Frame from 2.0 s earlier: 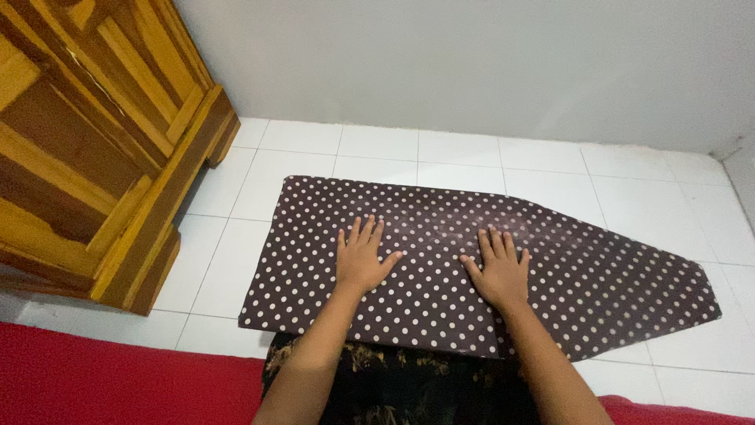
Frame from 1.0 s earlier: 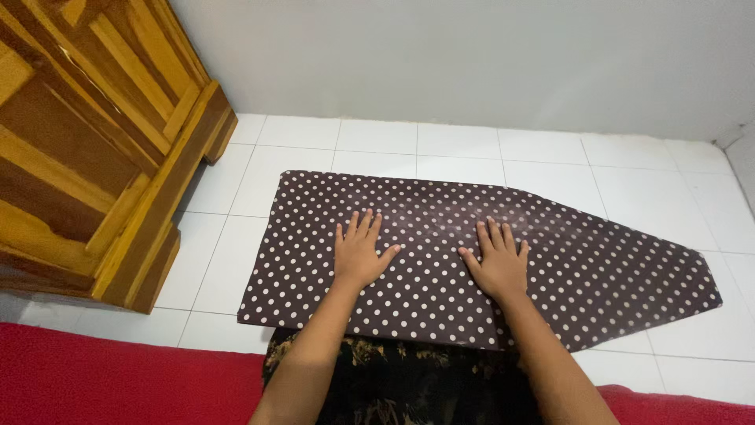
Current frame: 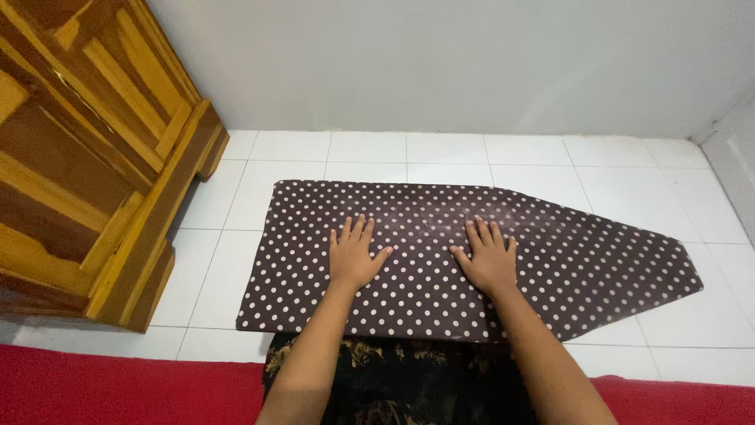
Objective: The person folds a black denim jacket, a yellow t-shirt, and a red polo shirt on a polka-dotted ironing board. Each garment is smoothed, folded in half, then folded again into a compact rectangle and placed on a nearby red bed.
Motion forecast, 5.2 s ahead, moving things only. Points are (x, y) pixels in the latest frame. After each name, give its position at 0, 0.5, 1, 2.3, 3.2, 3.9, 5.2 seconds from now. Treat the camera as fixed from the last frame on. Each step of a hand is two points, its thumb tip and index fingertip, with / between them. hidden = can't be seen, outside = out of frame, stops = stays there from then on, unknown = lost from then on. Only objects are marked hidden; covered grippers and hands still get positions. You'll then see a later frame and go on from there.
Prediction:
black denim shorts: hidden hidden hidden outside outside outside (525, 206)
left hand: (390, 249)/(369, 220) (392, 249)/(370, 218) (429, 244)/(410, 208) outside outside (509, 229)/(499, 214) (406, 114)/(406, 96)
right hand: (452, 248)/(470, 222) (455, 248)/(471, 222) (493, 259)/(513, 229) outside unknown

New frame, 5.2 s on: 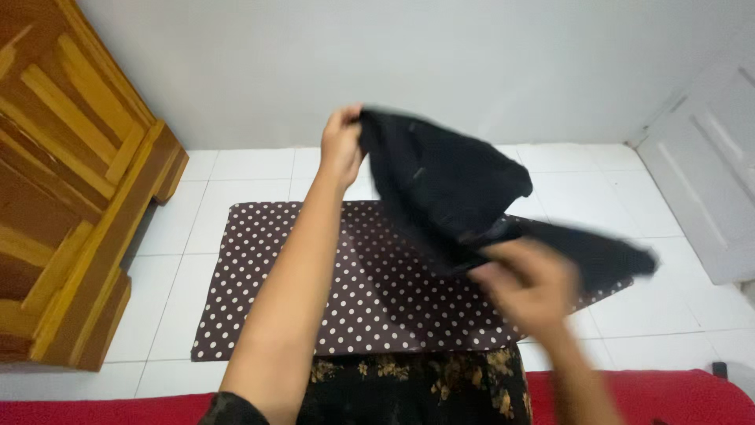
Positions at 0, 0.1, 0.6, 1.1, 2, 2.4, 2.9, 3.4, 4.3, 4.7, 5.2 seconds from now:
black denim shorts: (472, 207) (450, 250) (437, 263) (371, 267) (370, 267) (375, 264) (382, 267) (384, 267) (378, 266) (380, 269) (370, 269)
left hand: (362, 124)/(361, 107) (349, 171)/(346, 157) (378, 262)/(337, 235) (299, 252)/(269, 227) (362, 294)/(346, 262) (324, 240)/(322, 236) (404, 259)/(396, 218) (400, 259)/(407, 236) (330, 292)/(317, 262) (301, 303)/(276, 281) (277, 272)/(255, 260)
right hand: (481, 272)/(493, 259) (404, 315)/(406, 294) (443, 262)/(451, 240) (371, 283)/(373, 256) (458, 276)/(474, 251) (493, 256)/(505, 260) (501, 246)/(509, 250) (493, 230)/(499, 237) (453, 288)/(465, 260) (500, 297)/(525, 300) (489, 267)/(510, 259)

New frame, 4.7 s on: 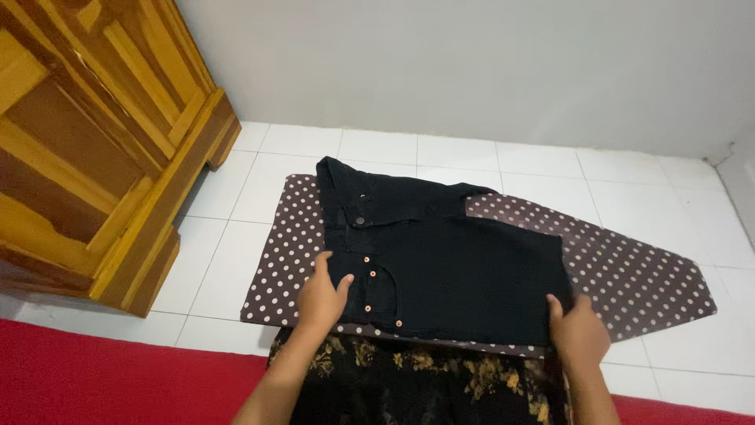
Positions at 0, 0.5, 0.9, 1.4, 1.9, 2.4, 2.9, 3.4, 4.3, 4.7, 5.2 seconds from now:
black denim shorts: (431, 254) (420, 253) (422, 261) (426, 239) (442, 250) (446, 260) (442, 274) (441, 282) (438, 283) (441, 284) (432, 284)
left hand: (351, 278)/(327, 254) (328, 245)/(307, 230) (346, 170)/(313, 166) (373, 193)/(402, 185) (343, 246)/(365, 243) (331, 208)/(331, 190) (336, 279)/(317, 257) (349, 290)/(332, 258) (398, 251)/(390, 222) (410, 261)/(402, 230) (383, 241)/(369, 215)
right hand: (552, 298)/(578, 304) (545, 266)/(568, 260) (426, 204)/(425, 191) (463, 165)/(451, 168) (595, 196)/(554, 186) (581, 203)/(588, 189) (560, 289)/(567, 285) (561, 317)/(574, 303) (513, 264)/(520, 252) (528, 243)/(539, 240) (467, 219)/(476, 226)

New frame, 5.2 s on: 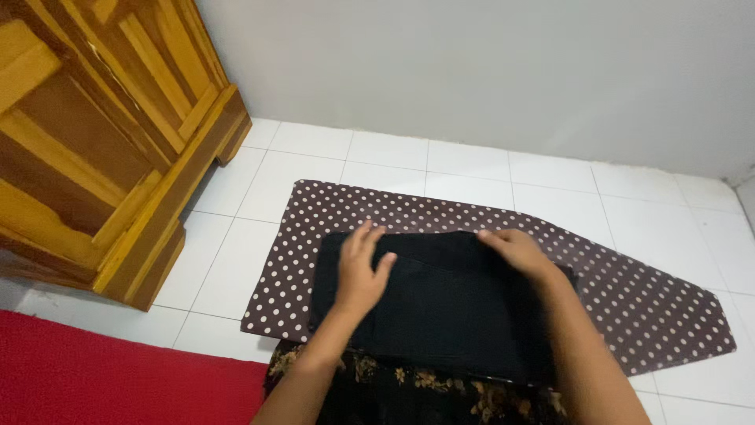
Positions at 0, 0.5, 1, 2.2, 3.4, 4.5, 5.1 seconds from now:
black denim shorts: (442, 305) (432, 300) (443, 300) (449, 290) (453, 290) (455, 296) (472, 298)
left hand: (394, 257)/(381, 228) (347, 270)/(320, 263) (363, 261)/(345, 227) (524, 237)/(518, 228) (447, 264)/(439, 230) (359, 283)/(330, 265) (379, 285)/(370, 265)
right hand: (484, 238)/(492, 245) (477, 229)/(491, 230) (541, 248)/(541, 252) (588, 275)/(594, 279) (446, 269)/(459, 240) (531, 276)/(570, 259) (381, 263)/(390, 237)

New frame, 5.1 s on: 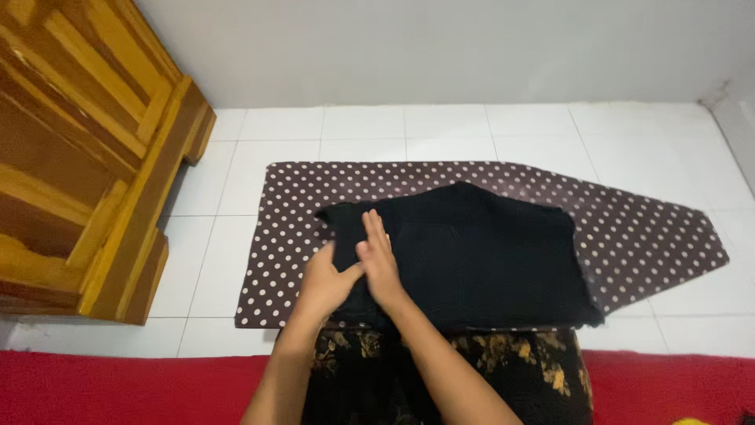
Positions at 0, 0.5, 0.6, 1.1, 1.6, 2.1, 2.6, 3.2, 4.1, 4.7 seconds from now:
black denim shorts: (458, 262) (478, 258) (477, 259) (481, 265) (479, 266) (461, 261) (490, 259) (495, 251) (493, 256) (500, 265)
left hand: (363, 265)/(351, 247) (425, 263)/(401, 233) (427, 260)/(397, 224) (437, 278)/(431, 224) (404, 258)/(379, 229) (417, 255)/(383, 223) (520, 267)/(499, 230) (542, 265)/(511, 226) (531, 207)/(519, 199) (474, 198)/(458, 201)
right hand: (361, 243)/(367, 215) (418, 242)/(405, 230) (420, 240)/(404, 231) (490, 233)/(489, 218) (396, 245)/(419, 212) (430, 226)/(433, 199) (522, 268)/(506, 225) (526, 294)/(496, 282) (533, 285)/(549, 286) (556, 236)/(566, 233)

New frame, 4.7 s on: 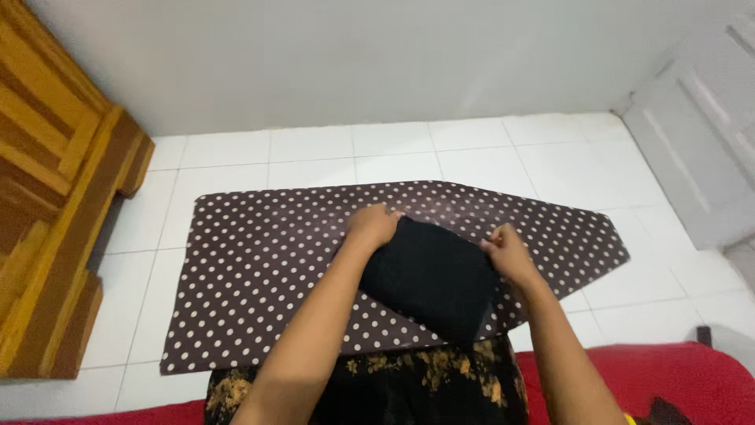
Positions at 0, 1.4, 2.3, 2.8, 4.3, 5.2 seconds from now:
black denim shorts: (431, 277) (411, 285) (360, 228) (283, 274) outside outside
left hand: (399, 214)/(386, 217) (401, 255)/(386, 254) (283, 210)/(310, 209) (232, 260)/(224, 240) outside outside
right hand: (480, 244)/(490, 241) (457, 263)/(470, 245) (428, 240)/(376, 241) (335, 213)/(348, 215) outside outside

